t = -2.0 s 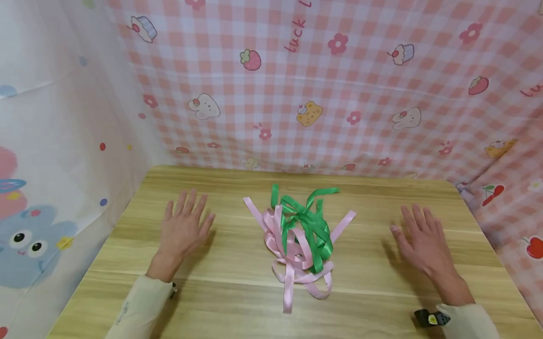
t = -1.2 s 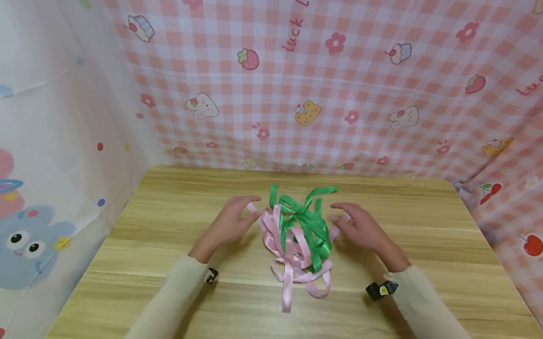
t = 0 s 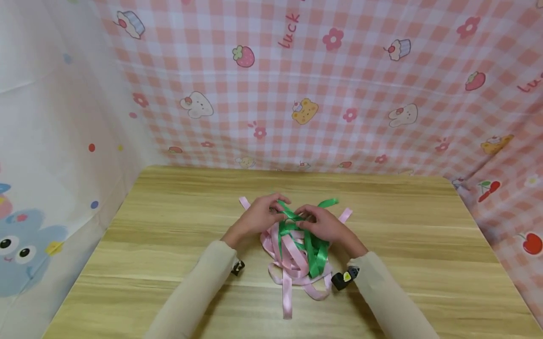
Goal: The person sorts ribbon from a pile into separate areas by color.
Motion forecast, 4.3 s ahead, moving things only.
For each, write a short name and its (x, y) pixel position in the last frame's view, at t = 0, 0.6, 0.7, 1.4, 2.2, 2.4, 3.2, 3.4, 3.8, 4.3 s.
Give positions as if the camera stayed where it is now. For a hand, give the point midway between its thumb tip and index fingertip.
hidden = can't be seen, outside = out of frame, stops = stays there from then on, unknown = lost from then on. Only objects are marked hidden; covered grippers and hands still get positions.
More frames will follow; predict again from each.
green satin ribbon: (291, 215) (294, 208) (294, 207) (291, 209) (293, 209) (294, 209) (295, 187) stops
left hand: (286, 208) (284, 198) (281, 199) (245, 200) (194, 195) (190, 195) (204, 182) stops
right hand: (293, 216) (299, 213) (300, 212) (337, 201) (393, 204) (398, 208) (382, 185) (381, 186) stops

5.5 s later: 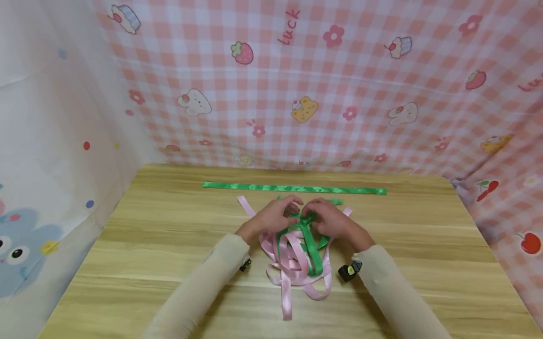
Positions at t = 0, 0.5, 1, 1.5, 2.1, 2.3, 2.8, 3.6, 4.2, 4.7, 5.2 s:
green satin ribbon: (304, 219) (312, 227) (306, 229) (307, 218) (297, 213) (300, 216) (293, 198) (283, 215) (283, 242) (269, 242) (260, 233)
left hand: (298, 210) (298, 228) (304, 226) (302, 207) (287, 196) (297, 202) (274, 191) (222, 197) (258, 215) (251, 235) (258, 224)
right hand: (306, 217) (305, 225) (305, 225) (311, 212) (305, 214) (299, 216) (322, 203) (349, 228) (275, 224) (268, 231) (260, 224)

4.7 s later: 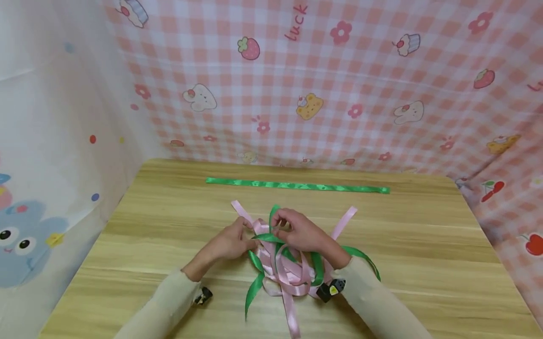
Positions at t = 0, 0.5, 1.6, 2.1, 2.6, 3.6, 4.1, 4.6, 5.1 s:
green satin ribbon: (271, 238) (264, 230) (300, 220) (295, 213) (295, 197) (296, 192) stops
left hand: (254, 232) (262, 220) (195, 206) (183, 193) (193, 184) (201, 181) (201, 180) (199, 179) (261, 197)
right hand: (271, 228) (264, 220) (384, 216) (403, 215) (389, 196) (384, 191) (385, 191) (387, 191) (318, 211)

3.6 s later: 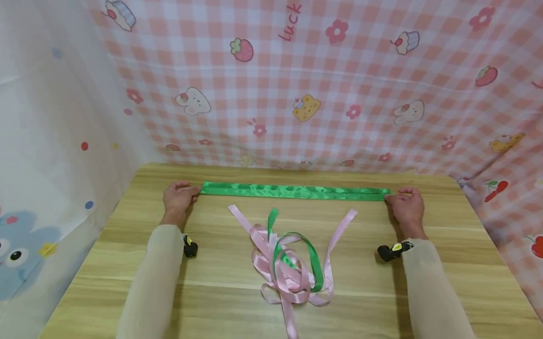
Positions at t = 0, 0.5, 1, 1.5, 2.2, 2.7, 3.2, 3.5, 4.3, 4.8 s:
green satin ribbon: (314, 255) (314, 255) (314, 255) (314, 255) (290, 256) (291, 237) (297, 232) (301, 234) (291, 229) (285, 227)
left hand: (198, 185) (198, 184) (195, 183) (258, 201) (285, 235) (286, 217) (269, 205) (254, 206) (210, 194) (189, 194)
right hand: (385, 192) (385, 192) (388, 192) (317, 214) (293, 240) (298, 222) (311, 220) (321, 210) (352, 202) (383, 206)

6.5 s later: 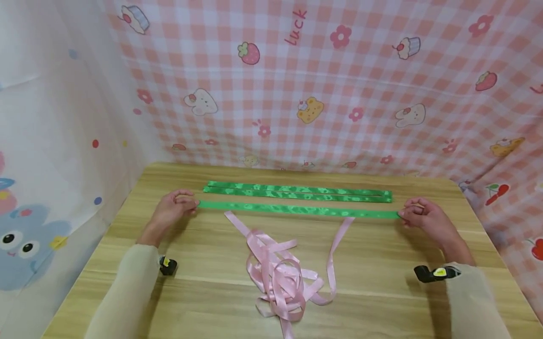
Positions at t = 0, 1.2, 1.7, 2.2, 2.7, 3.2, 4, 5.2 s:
pink satin ribbon: (280, 282) (280, 282) (280, 282) (280, 282) (280, 282) (283, 267) (296, 237) (291, 212)
left hand: (199, 197) (204, 188) (204, 188) (194, 187) (225, 195) (281, 252) (284, 235) (225, 195)
right hand: (394, 208) (386, 199) (386, 199) (386, 198) (343, 208) (293, 259) (313, 230) (360, 217)

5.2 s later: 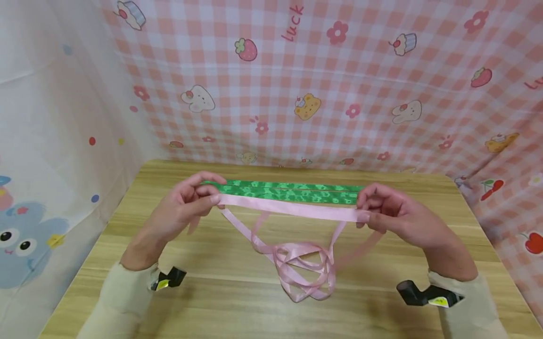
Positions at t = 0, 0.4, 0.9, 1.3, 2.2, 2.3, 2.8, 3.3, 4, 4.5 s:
left hand: (223, 191) (199, 190) (190, 194) (182, 197) (184, 200) (186, 198) (188, 203) (187, 205) (186, 202) (230, 217)
right hand: (357, 212) (391, 203) (403, 202) (406, 210) (402, 213) (399, 208) (393, 213) (394, 213) (395, 212) (351, 228)

